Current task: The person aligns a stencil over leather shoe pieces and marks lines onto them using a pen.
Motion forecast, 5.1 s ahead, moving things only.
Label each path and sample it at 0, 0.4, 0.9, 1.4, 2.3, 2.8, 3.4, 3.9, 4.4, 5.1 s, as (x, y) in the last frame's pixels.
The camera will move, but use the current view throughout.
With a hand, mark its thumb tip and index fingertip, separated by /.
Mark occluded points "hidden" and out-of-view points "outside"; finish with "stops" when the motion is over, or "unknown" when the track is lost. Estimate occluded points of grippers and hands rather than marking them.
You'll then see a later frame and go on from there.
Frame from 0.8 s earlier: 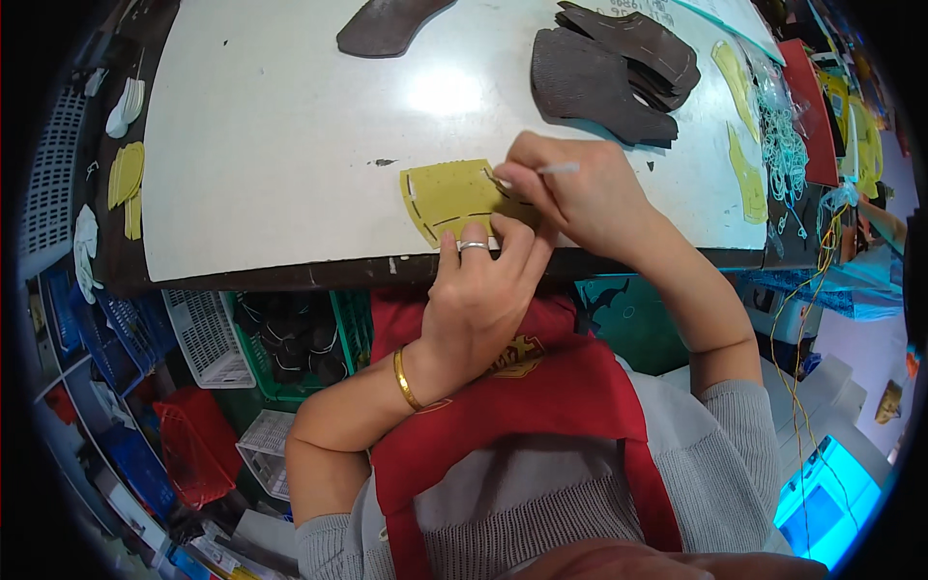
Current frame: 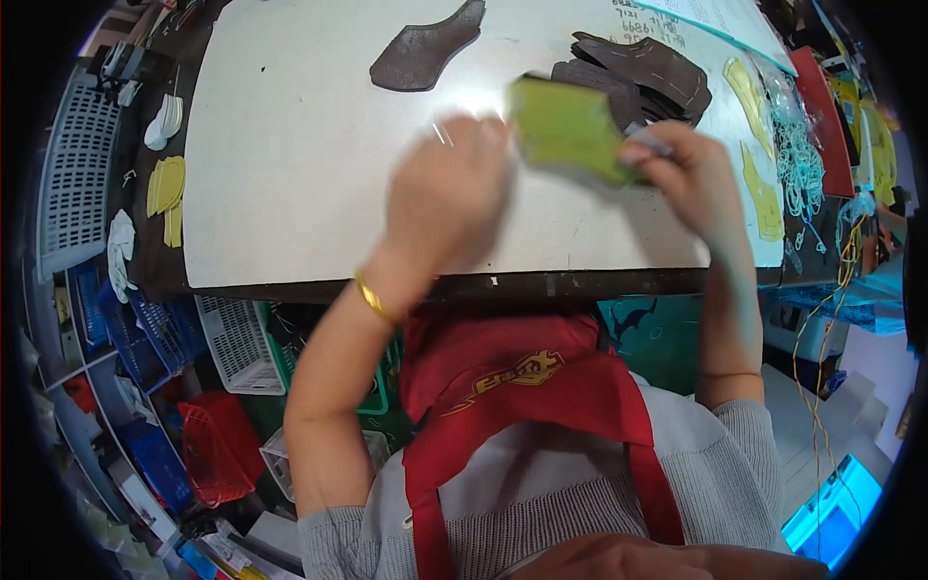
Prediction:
yellow slotted stencil: (570, 128) (572, 130) (488, 214) (492, 212) (476, 219) (491, 215) (488, 213) (586, 109) (494, 199) (484, 214)
white marking pen: (650, 142) (696, 177) (566, 208) (596, 182) (449, 173) (579, 153) (640, 210) (677, 127) (595, 188) (603, 198)
dark brown leather shoe piece: (558, 162) (598, 110) (598, 110) (598, 110) (598, 110) (598, 110) (598, 110) hidden hidden hidden
dark brown leather shoe piece: (423, 51) (483, 207) (508, 250) hidden hidden hidden hidden (601, 156) (607, 108) (607, 108)
dark brown leather shoe piece: hidden (410, 65) (410, 65) (410, 65) (410, 65) (410, 65) (410, 65) (410, 65) (489, 241) hidden
left hand: (487, 158)/(493, 127) (452, 255)/(461, 240) (475, 271)/(475, 243) (473, 268)/(503, 230) (545, 290)/(543, 249) (535, 273)/(542, 238) (527, 261)/(554, 226) (487, 132)/(480, 101) (468, 264)/(469, 249) (473, 269)/(499, 229)
right hand: (630, 159)/(629, 155) (635, 156)/(628, 149) (553, 208)/(554, 201) (579, 207)/(582, 192) (424, 193)/(437, 179) (525, 168)/(529, 168) (595, 205)/(608, 200) (645, 136)/(648, 130) (563, 195)/(559, 187) (572, 208)/(574, 187)

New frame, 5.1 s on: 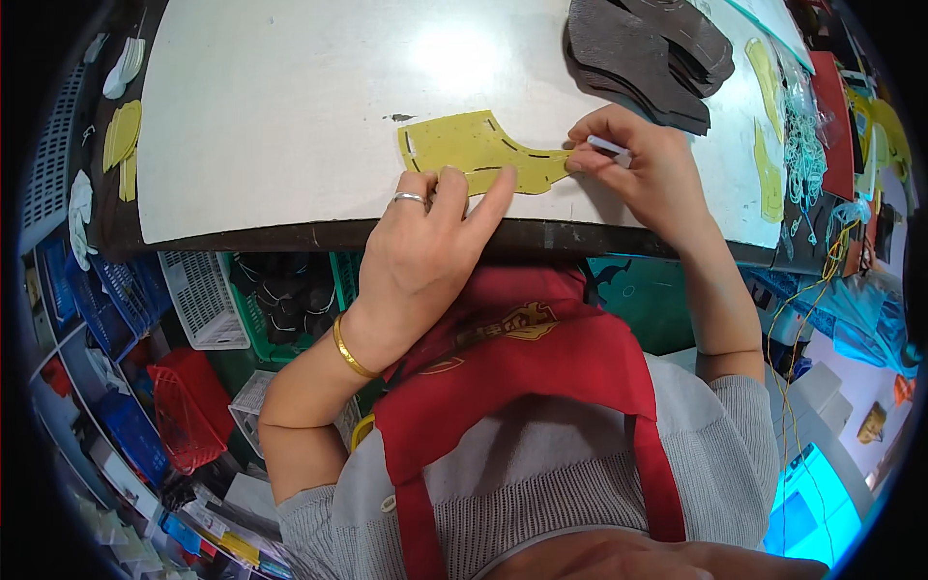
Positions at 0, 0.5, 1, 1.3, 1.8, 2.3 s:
yellow slotted stencil: (471, 154) (447, 152) (443, 148) (472, 153) (464, 154) (466, 141)
white marking pen: (609, 149) (530, 118) (500, 153) (599, 102) (623, 157) (519, 155)
left hand: (455, 216)/(489, 173) (510, 233)/(508, 177) (532, 244)/(529, 187) (522, 232)/(534, 178) (518, 214)/(540, 174) (488, 195)/(514, 171)
right hand: (572, 156)/(577, 134) (470, 142)/(486, 140) (446, 173)/(467, 157) (529, 113)/(537, 115) (565, 154)/(590, 147) (555, 164)/(559, 145)

